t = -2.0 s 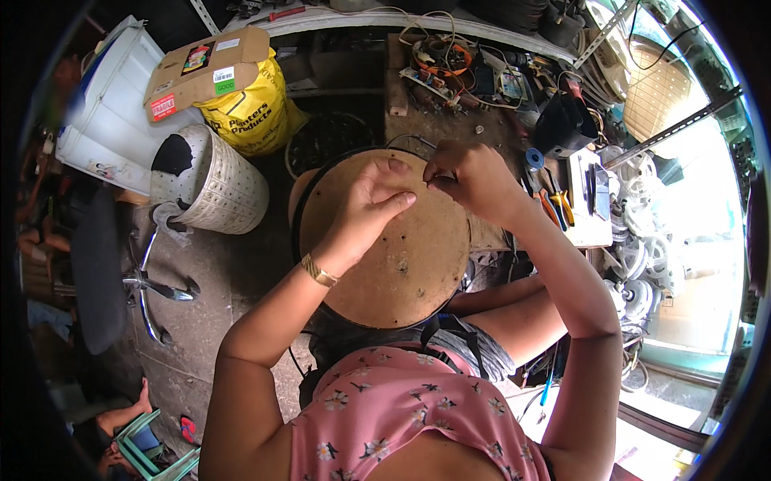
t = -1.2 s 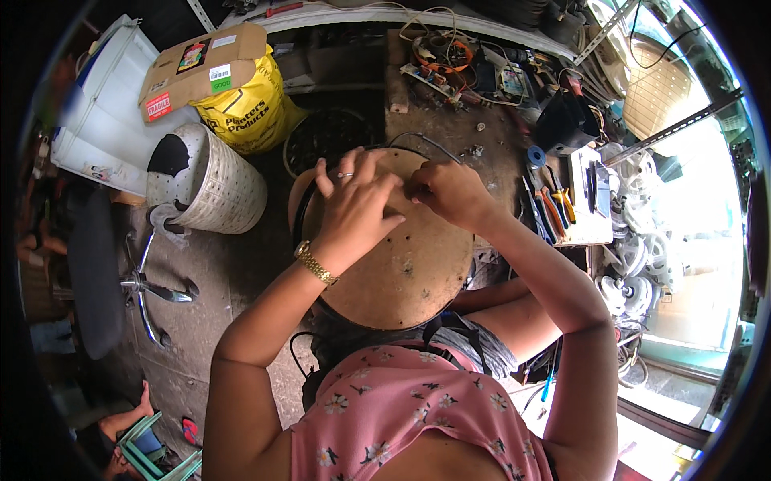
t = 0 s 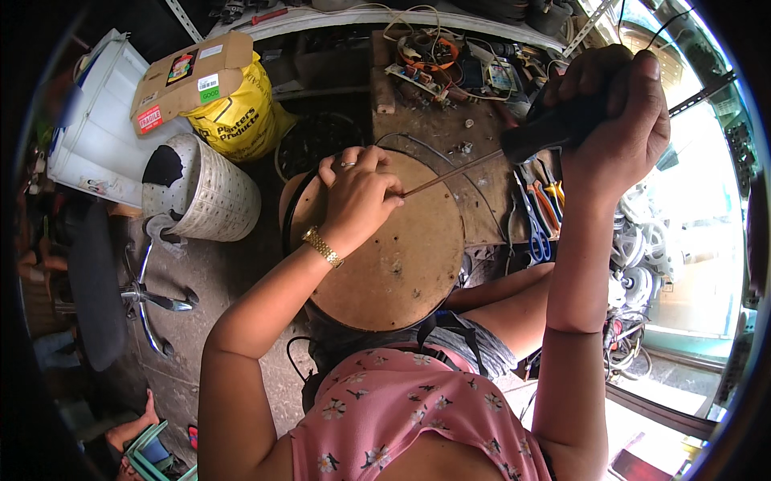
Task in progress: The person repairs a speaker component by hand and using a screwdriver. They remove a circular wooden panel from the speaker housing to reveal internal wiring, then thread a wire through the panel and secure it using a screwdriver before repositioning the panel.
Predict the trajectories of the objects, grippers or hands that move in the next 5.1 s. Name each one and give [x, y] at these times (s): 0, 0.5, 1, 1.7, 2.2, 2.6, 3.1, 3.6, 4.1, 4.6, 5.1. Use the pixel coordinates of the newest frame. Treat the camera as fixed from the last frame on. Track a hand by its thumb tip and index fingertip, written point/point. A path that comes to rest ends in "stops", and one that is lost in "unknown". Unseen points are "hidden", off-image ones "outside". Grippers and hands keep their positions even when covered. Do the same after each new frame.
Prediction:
black and blue screwdriver: [524, 142] [520, 155] [513, 150] [518, 146] [532, 152] [517, 149] [530, 148] [522, 143] [521, 143] [506, 143] [493, 141]
left hand: [400, 201]/[397, 196] [401, 202]/[398, 194] [399, 201]/[399, 193] [431, 157]/[435, 118] [517, 140]/[521, 115] [520, 116]/[526, 128] [454, 143]/[451, 137] [448, 149]/[445, 143] [374, 98]/[371, 98] [275, 183]/[281, 189] [252, 183]/[272, 181]
right hand: [652, 68]/[618, 103] [670, 118]/[614, 132] [551, 121]/[544, 66] [577, 114]/[536, 45] [580, 140]/[550, 85] [569, 123]/[537, 72] [562, 129]/[538, 83] [564, 121]/[546, 81] [574, 117]/[554, 76] [569, 124]/[540, 74] [545, 107]/[524, 80]

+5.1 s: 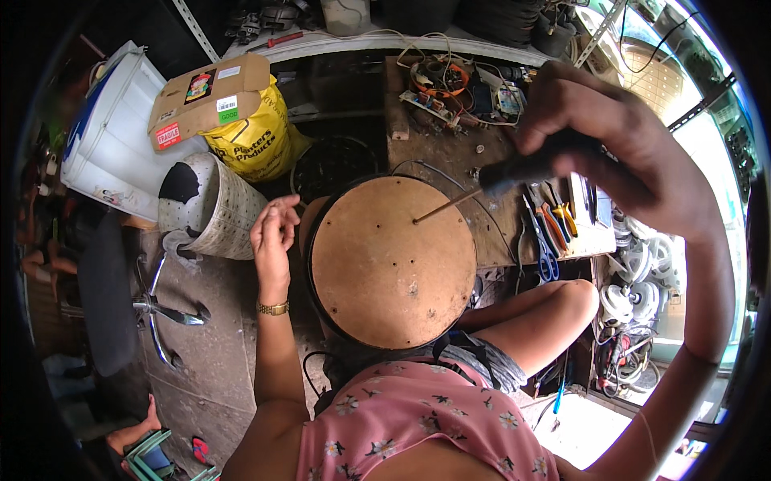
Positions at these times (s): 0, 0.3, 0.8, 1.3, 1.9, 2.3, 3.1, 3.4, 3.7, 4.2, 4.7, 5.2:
black and blue screwdriver: [502, 176] [508, 173] [503, 178] [503, 174] [499, 168] [535, 130] [495, 150] [456, 144] [414, 146] [374, 150] [334, 166] [327, 166]
small metal screw: hidden hidden [284, 219] [294, 213] [307, 205] [328, 207] [333, 205] [331, 219] [326, 222] [328, 224] [329, 220] hidden
left hand: [273, 207]/[292, 206] [257, 221]/[268, 242] [287, 222]/[293, 210] [272, 207]/[288, 227] [308, 212]/[311, 201] [326, 212]/[327, 207] [332, 215]/[327, 207] [328, 226]/[324, 217] [327, 235]/[323, 223] [330, 241]/[327, 223] [327, 227]/[326, 218] [334, 175]/[317, 120]
right hand: [548, 144]/[529, 119] [545, 146]/[535, 124] [552, 157]/[533, 122] [554, 176]/[538, 136] [547, 157]/[535, 125] [607, 155]/[628, 139] [557, 162]/[581, 156] [515, 146]/[543, 131] [472, 143]/[501, 124] [429, 127]/[442, 97] [428, 113]/[415, 78] [297, 64]/[306, 49]

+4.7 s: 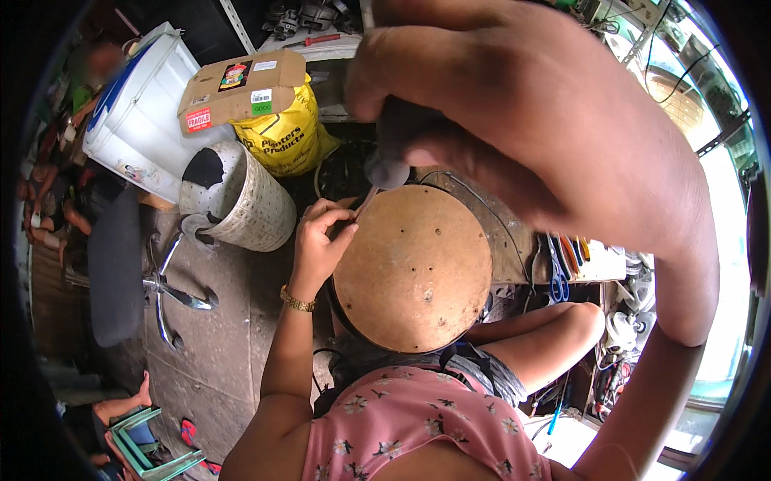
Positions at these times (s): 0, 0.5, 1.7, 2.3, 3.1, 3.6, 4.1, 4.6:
black and blue screwdriver: [389, 166] [400, 164] [429, 139] [412, 158] [364, 176] [351, 196] [389, 168] [404, 173]
left hand: [352, 227]/[351, 218] [374, 176]/[361, 122] [369, 202]/[362, 173] [362, 244]/[355, 223] [362, 244]/[352, 226] [361, 243]/[356, 228] [363, 242]/[354, 220] [362, 242]/[354, 222]
right hand: [478, 130]/[469, 98] [399, 75]/[387, 58] [417, 64]/[441, 73] [458, 146]/[456, 113] [423, 139]/[407, 116] [407, 158]/[407, 123] [419, 151]/[423, 122] [426, 166]/[442, 119]

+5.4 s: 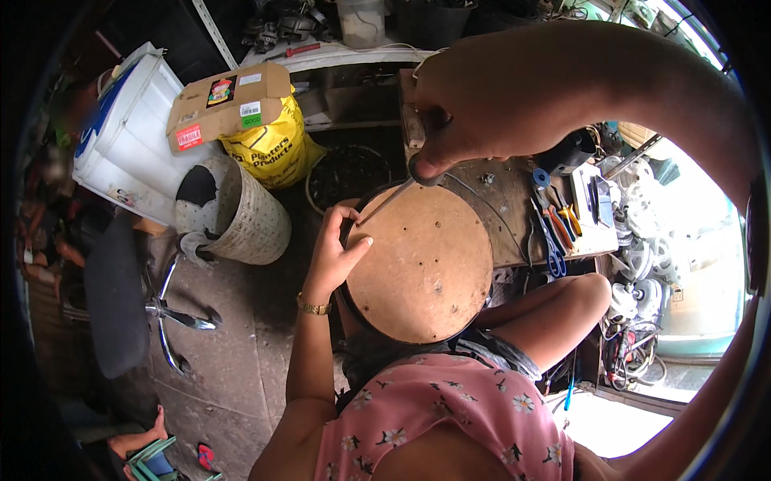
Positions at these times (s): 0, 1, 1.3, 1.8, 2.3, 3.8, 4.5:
black and blue screwdriver: [422, 171] [397, 168] [391, 169] [426, 213] [648, 164] [585, 234] [571, 242]
left hand: [368, 241]/[357, 222] [361, 241]/[352, 219] [362, 238]/[352, 217] [359, 239]/[350, 216] [469, 172]/[474, 161] [414, 229]/[411, 224] [415, 239]/[412, 232]
right hand: [443, 167]/[446, 122] [359, 129]/[333, 84] [357, 133]/[330, 92] [361, 140]/[310, 107] [695, 172]/[696, 156] [615, 243]/[649, 225] [600, 250]/[639, 230]

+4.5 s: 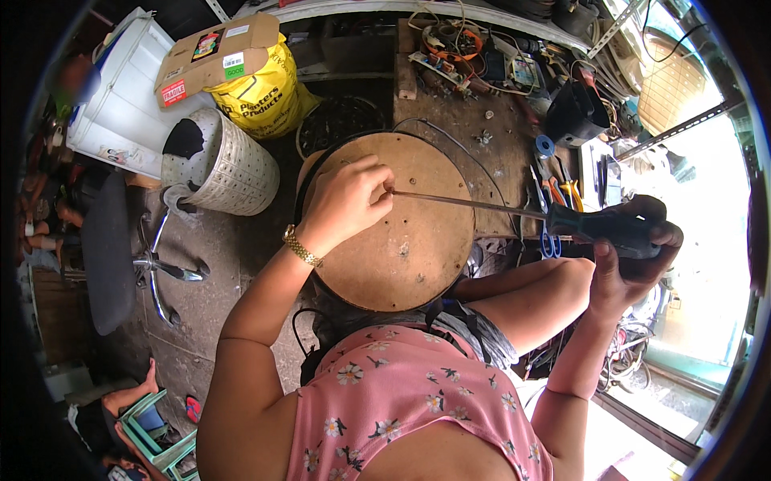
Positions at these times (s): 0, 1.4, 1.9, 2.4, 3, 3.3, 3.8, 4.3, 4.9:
black and blue screwdriver: [564, 221] [532, 223] [489, 208] [468, 221] [460, 231] [489, 232] [443, 247] [477, 254] [538, 217]
small metal screw: [390, 192] [389, 218] [390, 220] [394, 219] [395, 219] [396, 219] [392, 220] [394, 219] hidden
left hand: [386, 195]/[383, 187] [385, 223]/[378, 218] [385, 227]/[379, 220] [386, 227]/[386, 218] [453, 256]/[469, 203] [391, 230]/[391, 216] [386, 227]/[386, 219] [389, 229]/[389, 220] [560, 268]/[571, 161]
right hand: [599, 239]/[650, 225] [567, 252]/[645, 213] [529, 238]/[611, 177] [532, 273]/[556, 187] [539, 289]/[535, 250] [566, 266]/[564, 246] [512, 302]/[493, 237] [548, 298]/[549, 244] [595, 256]/[585, 185]

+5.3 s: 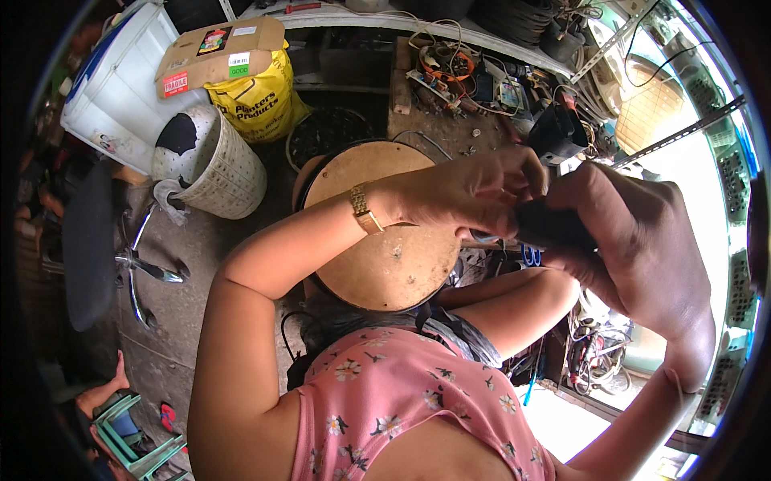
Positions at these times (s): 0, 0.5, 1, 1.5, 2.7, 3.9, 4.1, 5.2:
black and blue screwdriver: [524, 222] [501, 228] [474, 202] [472, 227] [466, 209] [470, 203] [473, 191] [474, 84]
left hand: [523, 197]/[529, 217] [511, 194]/[527, 218] [501, 163]/[502, 184] [459, 160]/[467, 154] [419, 78]/[409, 78] [359, 212]/[361, 207] [365, 216]/[366, 213] [395, 179]/[394, 171]
right hand: [554, 254]/[559, 209] [530, 275]/[547, 202] [525, 230]/[531, 183] [519, 286]/[526, 231] [538, 226]/[543, 194] [513, 247]/[505, 186] [500, 214]/[513, 140] [493, 61]/[505, 6]

